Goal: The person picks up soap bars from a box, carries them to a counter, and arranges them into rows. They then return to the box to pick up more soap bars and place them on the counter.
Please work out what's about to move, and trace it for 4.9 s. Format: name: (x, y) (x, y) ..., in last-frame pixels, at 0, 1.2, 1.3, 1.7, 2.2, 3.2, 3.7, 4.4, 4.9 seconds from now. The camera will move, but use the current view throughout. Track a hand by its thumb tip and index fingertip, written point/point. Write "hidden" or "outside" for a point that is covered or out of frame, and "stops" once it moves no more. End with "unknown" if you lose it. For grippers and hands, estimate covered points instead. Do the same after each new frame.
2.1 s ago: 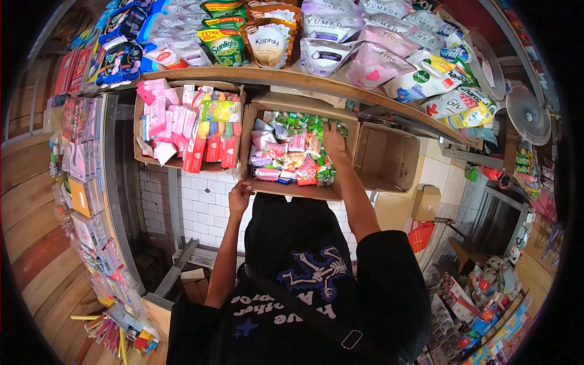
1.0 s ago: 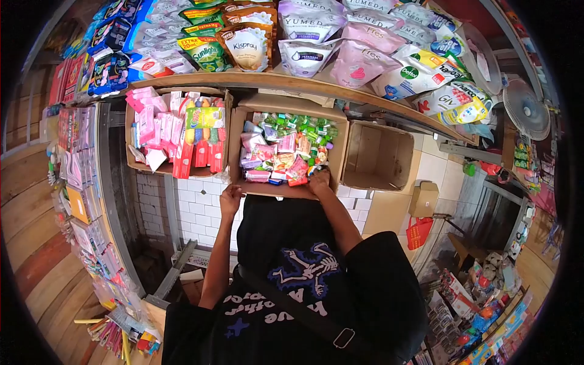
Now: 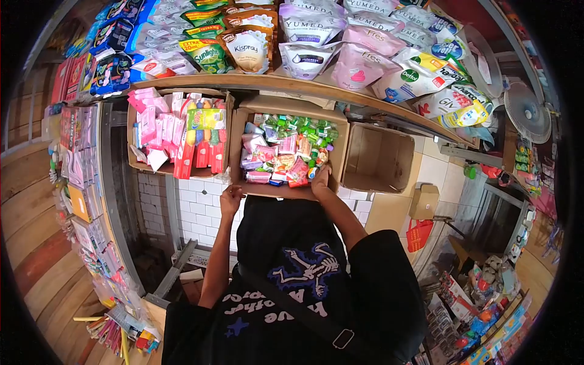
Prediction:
left hand: (240, 189)/(239, 188) (241, 189)/(240, 188) (241, 189)/(240, 188) (245, 189)/(245, 185) (262, 180)/(254, 169) (290, 185)/(294, 176) (270, 168)/(268, 146) (268, 191)/(267, 173) (267, 186)/(264, 172)
right hand: (320, 178)/(321, 172) (314, 163)/(315, 155) (305, 173)/(307, 161) (304, 179)/(295, 171) (301, 173)/(297, 162) (309, 181)/(308, 172) (287, 159)/(277, 145) (290, 162)/(281, 145) (301, 173)/(296, 169)

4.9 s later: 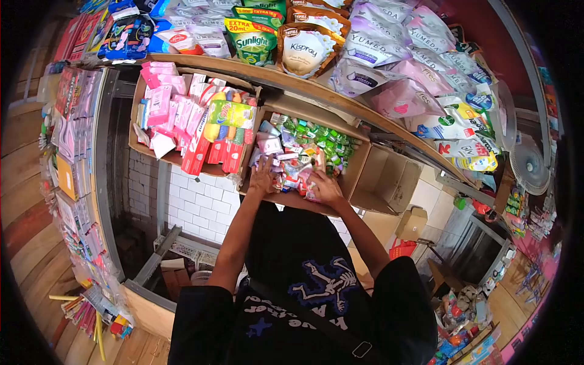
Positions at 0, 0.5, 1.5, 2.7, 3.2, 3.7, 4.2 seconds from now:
cream and orange soap bar: (319, 160) (319, 160) (319, 160) (319, 160) (333, 156) (297, 179) (300, 176)
left hand: (276, 191)/(274, 176) (276, 189)/(273, 175) (272, 192)/(272, 177) (317, 211)/(318, 189) (318, 210)/(320, 187) (316, 204)/(317, 197) (310, 201)/(314, 191)
right hand: (316, 187)/(311, 181) (315, 204)/(311, 193) (293, 175)/(295, 168) (317, 176)/(323, 169) (332, 156)/(334, 152) (304, 174)/(304, 169) (323, 176)/(322, 168)

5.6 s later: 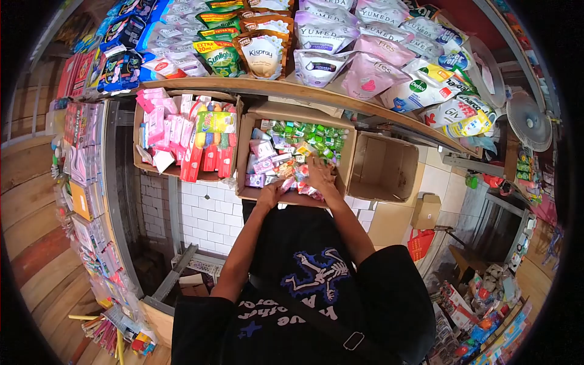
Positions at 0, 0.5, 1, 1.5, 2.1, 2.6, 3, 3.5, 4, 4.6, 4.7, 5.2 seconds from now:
white and red strawberry soap bar: (315, 172) (311, 168) (298, 165) (283, 181) (271, 177) (267, 185) (260, 182) (251, 182) (251, 186) (256, 192) (257, 195) (247, 202)
purple soap bar: hidden hidden hidden hidden hidden hidden (274, 160) (273, 165) (280, 167) (296, 167) (298, 169) (276, 184)
left hand: (282, 189)/(283, 181) (281, 185)/(277, 181) (287, 174)/(284, 170) (276, 181)/(276, 179) (259, 177)/(264, 175) (255, 185)/(260, 183) (248, 183)/(252, 178) (238, 182)/(245, 177) (238, 186)/(244, 181) (244, 190)/(249, 186) (246, 193)/(251, 189) (235, 206)/(242, 203)
right hand: (305, 180)/(310, 158) (307, 178)/(315, 160) (296, 170)/(301, 161) (290, 175)/(290, 177) (285, 145)/(284, 148) (282, 150)/(282, 153) (277, 170)/(288, 150) (274, 165)/(282, 157) (273, 173)/(276, 164) (302, 165)/(302, 163) (305, 163)/(303, 163) (287, 171)/(283, 173)

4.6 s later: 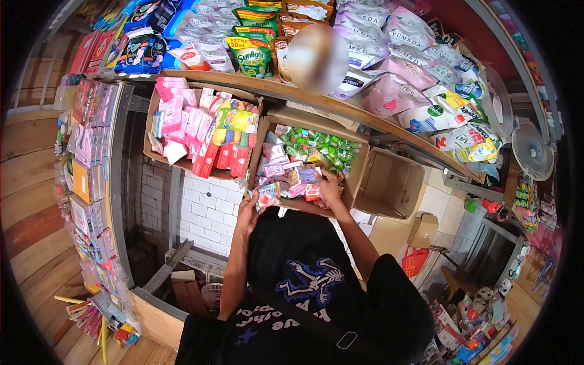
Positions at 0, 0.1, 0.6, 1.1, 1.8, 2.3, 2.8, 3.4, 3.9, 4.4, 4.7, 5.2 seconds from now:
white and red strawberry soap bar: (267, 195) (269, 198) (260, 204) (224, 227) (193, 284) (177, 300) (173, 320) (180, 339) (177, 342) (177, 345) stops
purple soap bar: (308, 175) (311, 177) (290, 189) (245, 207) (188, 265) (160, 284) (157, 310) (164, 331) (177, 341) (190, 350) (189, 354) (191, 356)
left hand: (256, 192)/(261, 188) (258, 195)/(263, 191) (246, 207)/(254, 205) (210, 233)/(216, 231) (190, 295)/(189, 288) (178, 309)/(176, 304) (175, 326)/(175, 325) (182, 345)/(182, 343) (179, 347)/(179, 345) (178, 350)/(178, 348) stops
right hand: (314, 173)/(314, 171) (319, 172)/(316, 172) (302, 178)/(297, 179) (249, 192)/(247, 198) (176, 260)/(181, 261) (146, 284)/(152, 283) (146, 313)/(150, 311) (155, 334)/(158, 333) (169, 345)/(171, 344) (183, 354)/(183, 353) (183, 356)/(180, 357) (188, 358)/(187, 360)

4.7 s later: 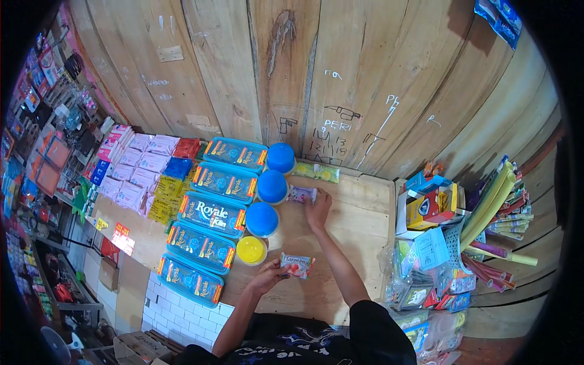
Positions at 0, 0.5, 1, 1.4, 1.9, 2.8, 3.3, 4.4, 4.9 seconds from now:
white and red strawberry soap bar: (296, 266) (293, 263) (304, 244) (327, 213) (324, 189) (324, 187) (324, 187) (324, 187) hidden
left hand: (288, 267)/(291, 261) (285, 264)/(289, 258) (297, 247)/(301, 239) (319, 216)/(320, 208) (320, 194)/(317, 183) (316, 206)/(314, 190) (305, 265)/(307, 260) (239, 353)/(235, 341) (221, 347)/(219, 342)
right hand: (309, 197)/(318, 189) (301, 191)/(303, 184) (314, 219)/(311, 219) (332, 211)/(334, 210) (332, 187)/(338, 183) (322, 201)/(325, 193) (317, 246)/(320, 244) outside/(278, 364) outside

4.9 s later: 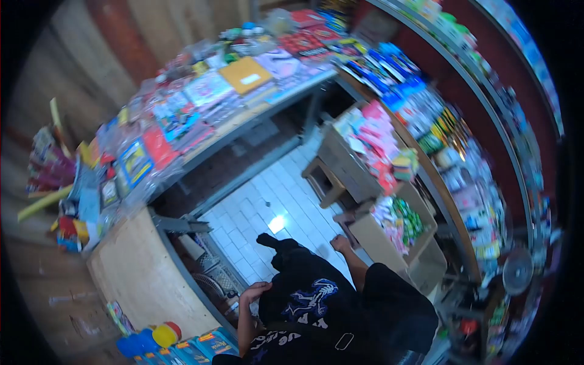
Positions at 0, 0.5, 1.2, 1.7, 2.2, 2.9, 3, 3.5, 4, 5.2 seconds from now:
cream and orange soap bar: hidden hidden hidden hidden hidden hidden hidden (402, 222) (395, 224) (413, 216)
left hand: (271, 284)/(273, 286) (300, 279)/(295, 284) (357, 248)/(354, 253) (367, 230)/(363, 234) (363, 215)/(356, 218) (384, 210)/(378, 212) (387, 210)/(381, 213) (391, 222)/(385, 224) (392, 225)/(386, 228) (415, 211)/(408, 208)
right hand: (330, 242)/(333, 242) (378, 235)/(381, 233) (371, 217)/(371, 219) (381, 223)/(381, 216) (380, 223)/(380, 220) (398, 238)/(400, 237) (399, 238)/(402, 236) (395, 230)/(398, 221) (393, 223)/(399, 221) (411, 219)/(408, 218)

